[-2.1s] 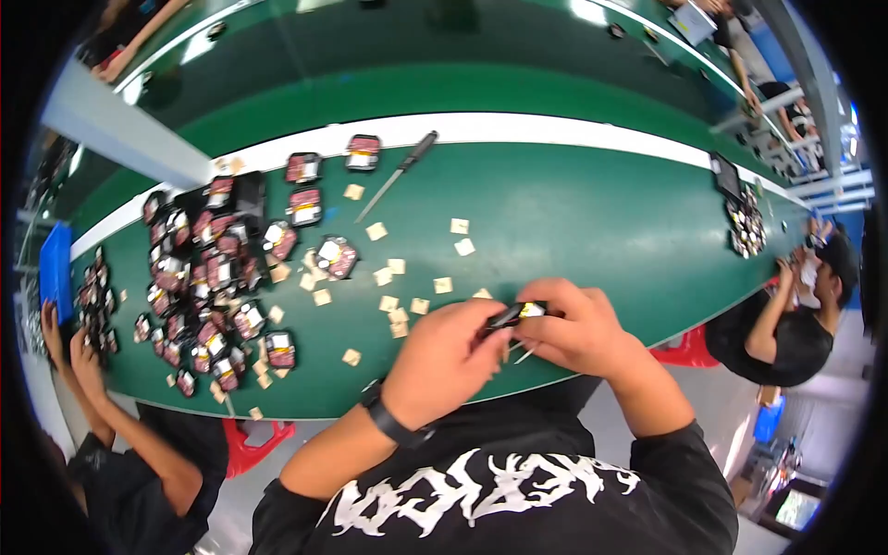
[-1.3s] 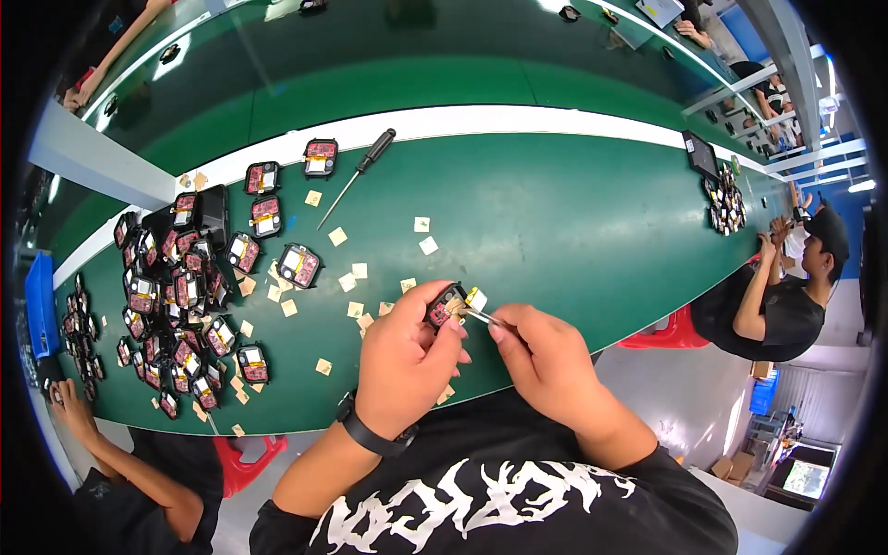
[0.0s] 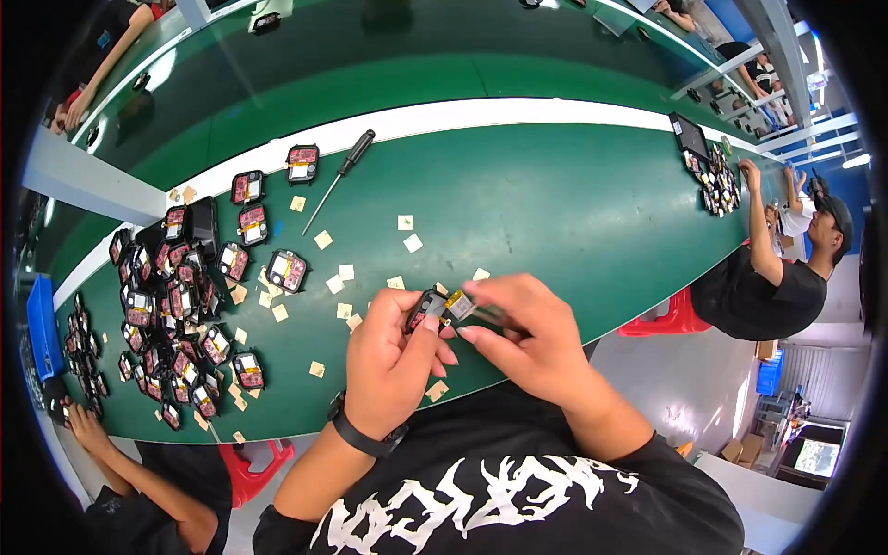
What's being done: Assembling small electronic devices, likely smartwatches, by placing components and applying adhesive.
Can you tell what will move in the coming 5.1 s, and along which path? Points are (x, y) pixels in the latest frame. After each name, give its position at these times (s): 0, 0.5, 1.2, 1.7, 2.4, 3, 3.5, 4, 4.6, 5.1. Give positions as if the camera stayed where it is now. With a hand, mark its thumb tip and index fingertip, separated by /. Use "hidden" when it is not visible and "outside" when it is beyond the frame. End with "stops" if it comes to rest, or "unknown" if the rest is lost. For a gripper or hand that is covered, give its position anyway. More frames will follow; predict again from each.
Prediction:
metal tweezers: (497, 321) (490, 326) (479, 296) (470, 271) (470, 329) (427, 353) (416, 309) (420, 244) stops
black smartwatch case with battery: (430, 309) (431, 315) (441, 320) (435, 312) (412, 372) (372, 380) (118, 359) hidden hidden hidden
pile of smartwatch cases: (717, 186) (717, 186) (717, 186) (717, 186) (717, 186) (717, 186) (717, 186) (717, 186) (698, 205) (698, 200)
tan adhesive backing square: hidden hidden hidden (444, 246) (443, 304) (395, 338) hidden hidden hidden hidden
left hand: (431, 316)/(429, 304) (431, 323)/(430, 315) (447, 333)/(445, 327) (440, 323)/(438, 309) (394, 383)/(424, 333) (364, 400)/(368, 352) (127, 361)/(114, 344) (382, 401)/(348, 355) (391, 402)/(372, 348) (397, 392)/(384, 329)
right hand: (478, 321)/(476, 294) (462, 334)/(458, 319) (460, 307)/(466, 291) (441, 312)/(450, 301) (439, 373)/(445, 363) (399, 391)/(408, 382) (405, 314)/(454, 313) (678, 185)/(698, 173) (708, 156)/(713, 154) (706, 163)/(710, 154)

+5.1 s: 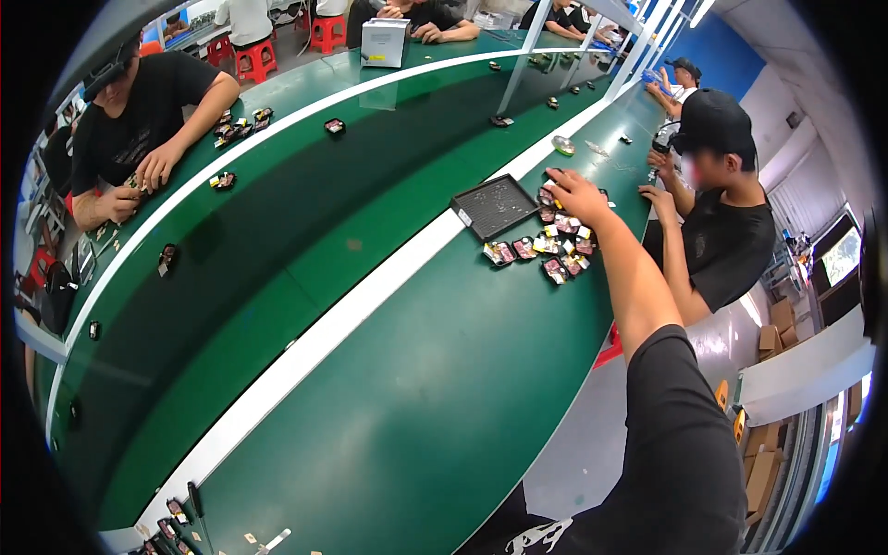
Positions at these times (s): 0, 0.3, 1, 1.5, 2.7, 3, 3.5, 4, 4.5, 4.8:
metal tweezers: (275, 541) (275, 541) (275, 541) (275, 541) (275, 541) (275, 541) (275, 541) (275, 541) outside outside
pile of smartwatch cases: (563, 236) (559, 247) (525, 305) (454, 377) (346, 468) stops
small cluster of smartwatch cases: hidden hidden (453, 248) (453, 248) (415, 284) (399, 383) (399, 383) hidden hidden hidden
black smartwatch case with battery: hidden hidden hidden hidden (563, 239) (563, 239) (528, 259) outside outside outside
right hand: (547, 190)/(549, 171) (553, 212)/(547, 191) (509, 280)/(504, 252) (432, 341)/(429, 304) (405, 312)/(398, 290) (485, 263)/(491, 232) (523, 266)/(526, 246) outside outside outside

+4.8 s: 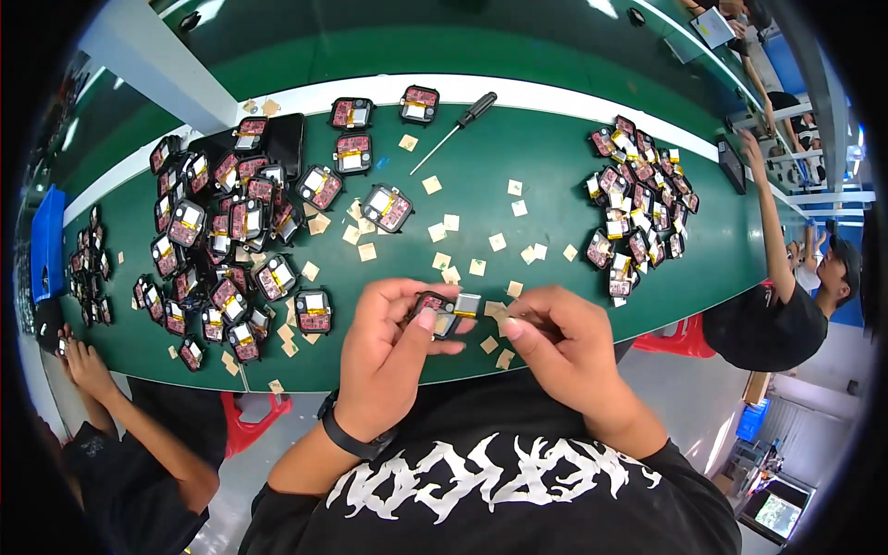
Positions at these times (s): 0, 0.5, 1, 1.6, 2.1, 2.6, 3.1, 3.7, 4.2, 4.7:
metal tweezers: (513, 321) (459, 327) (461, 330) (456, 326) (462, 343) (455, 353) (446, 339) (463, 318) (477, 301) (483, 305)
black smartwatch case with battery: (437, 315) (417, 308) (427, 311) (430, 318) (410, 314) (399, 319) stops
tan adhesive backing square: (444, 323) hidden hidden (435, 321) (419, 315) (411, 323) (412, 321) (431, 292) (448, 268) (454, 269)
left hand: (427, 311)/(428, 281) (411, 306)/(420, 273) (416, 314)/(422, 286) (420, 317)/(426, 289) (408, 322)/(400, 291) (402, 329)/(388, 300) (395, 322)/(381, 293) (404, 318)/(390, 295) (407, 325)/(388, 306) (412, 328)/(396, 305)
right hand: (506, 330)/(511, 313) (470, 339)/(481, 335) (471, 342)/(493, 350) (469, 340)/(487, 344) (460, 363)/(473, 356) (436, 347)/(455, 350) (429, 346)/(453, 347) (467, 313)/(485, 271) (439, 325)/(442, 312) (431, 328)/(436, 325)

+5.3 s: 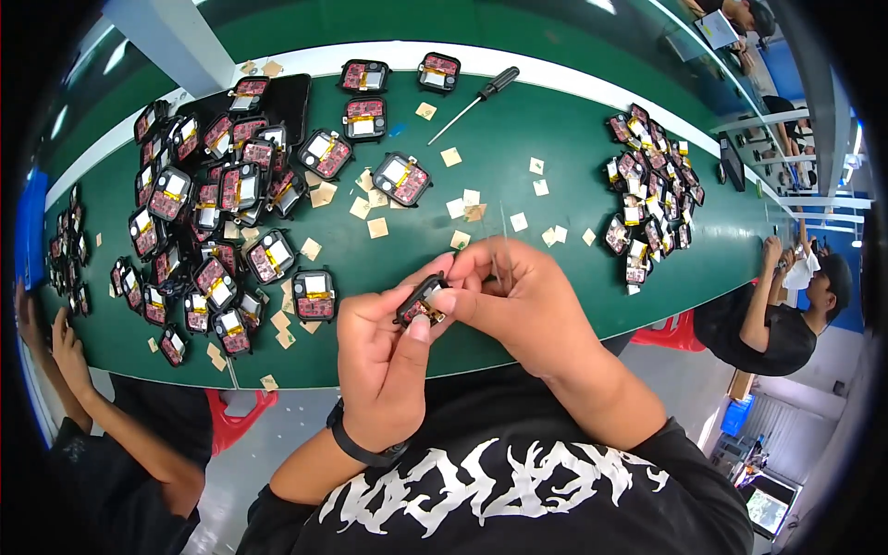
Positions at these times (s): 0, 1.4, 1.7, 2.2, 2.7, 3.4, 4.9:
metal tweezers: (497, 264) (526, 314) (528, 324) (530, 342) (532, 357) (468, 381) (460, 367)
black smartwatch case with battery: (422, 302) (451, 354) (451, 363) (432, 342) (433, 331) (438, 341) (438, 345)
tan adhesive backing square: (475, 212) (492, 273) (496, 284) hidden hidden hidden hidden
left hand: (420, 322)/(408, 289) (432, 372)/(447, 319) (422, 391)/(444, 327) (408, 368)/(427, 306) (408, 355)/(421, 299) (412, 368)/(434, 316) (408, 372)/(431, 313)
right hand: (437, 295)/(447, 285) (465, 355)/(479, 345) (465, 368)/(480, 351) (520, 337)/(542, 329) (500, 352)/(510, 330) (483, 356)/(469, 335) (504, 375)/(488, 352)

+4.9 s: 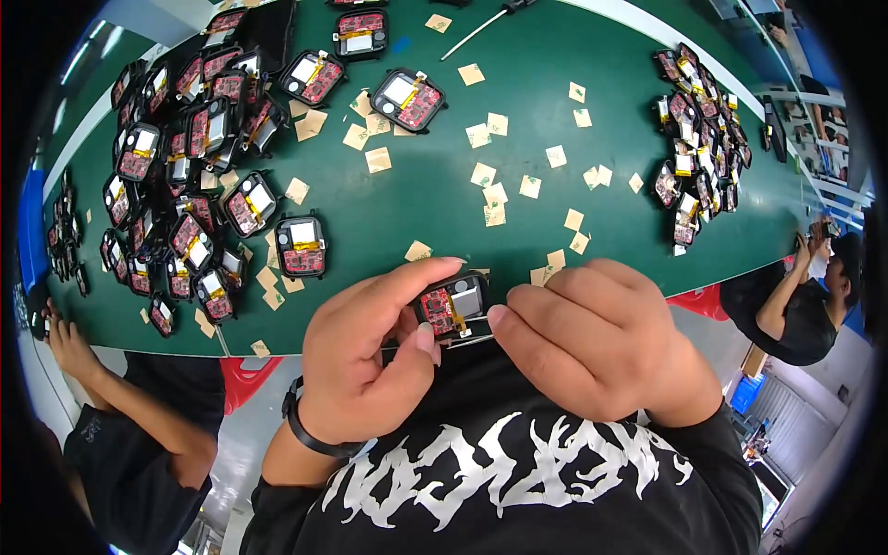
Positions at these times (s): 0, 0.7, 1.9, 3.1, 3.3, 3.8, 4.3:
metal tweezers: (479, 333) (475, 339) (479, 338) (486, 342) (513, 331) (475, 340) (472, 343)
left hand: (416, 336)/(445, 266) (415, 334)/(446, 266) (411, 336)/(439, 268) (415, 333)/(449, 269) (416, 333)/(449, 275) (410, 327)/(455, 284) (414, 340)/(471, 287)
right hand: (531, 344)/(514, 318) (526, 347)/(509, 321) (531, 346)/(518, 324) (539, 347)/(532, 323) (557, 345)/(551, 319) (524, 358)/(516, 326) (522, 357)/(512, 328)

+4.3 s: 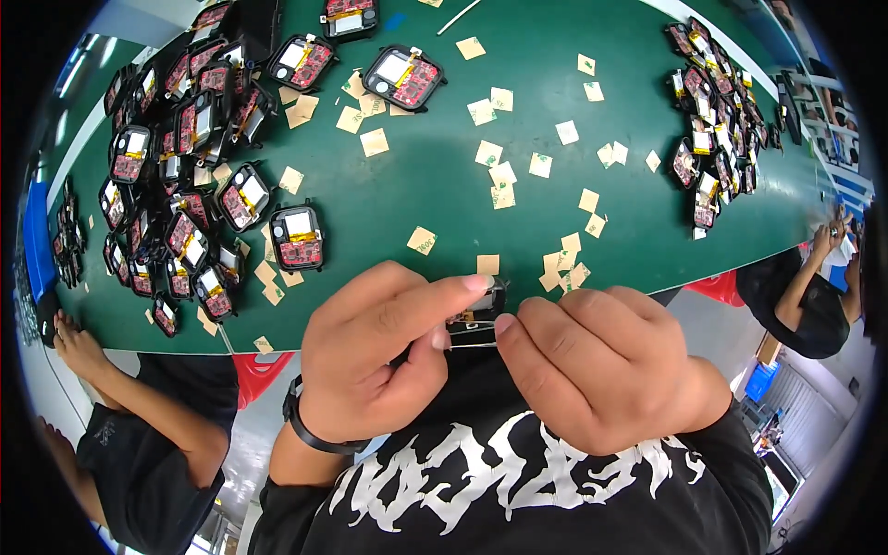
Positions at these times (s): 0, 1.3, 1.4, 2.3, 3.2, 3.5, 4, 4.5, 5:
metal tweezers: (483, 336) hidden hidden (701, 231) (685, 268) (669, 240) (650, 237) (657, 240) (674, 241)
black smartwatch case with battery: (473, 307) (444, 318) (429, 319) (112, 251) hidden hidden hidden hidden hidden
black smartwatch case with battery: hidden (726, 233) (726, 233) (737, 219) (746, 257) (710, 237) (707, 242) (711, 247) (713, 246)
tan adhesive backing square: hidden hidden hidden hidden hidden hidden hidden (626, 228) (653, 204)
left hand: (422, 333)/(480, 276) (425, 336)/(443, 290) (403, 337)/(412, 289) (103, 259)/(105, 259) (635, 247)/(620, 189) (615, 240)/(617, 189) (602, 254)/(623, 236) (610, 254)/(615, 228) (618, 249)/(606, 197)
right hand: (537, 350)/(526, 320) (453, 330)/(464, 321) (463, 322)/(474, 308) (686, 227)/(718, 198) (657, 296)/(685, 231) (676, 263)/(675, 248) (648, 259)/(660, 253) (654, 259)/(666, 252) (652, 244)/(658, 220)

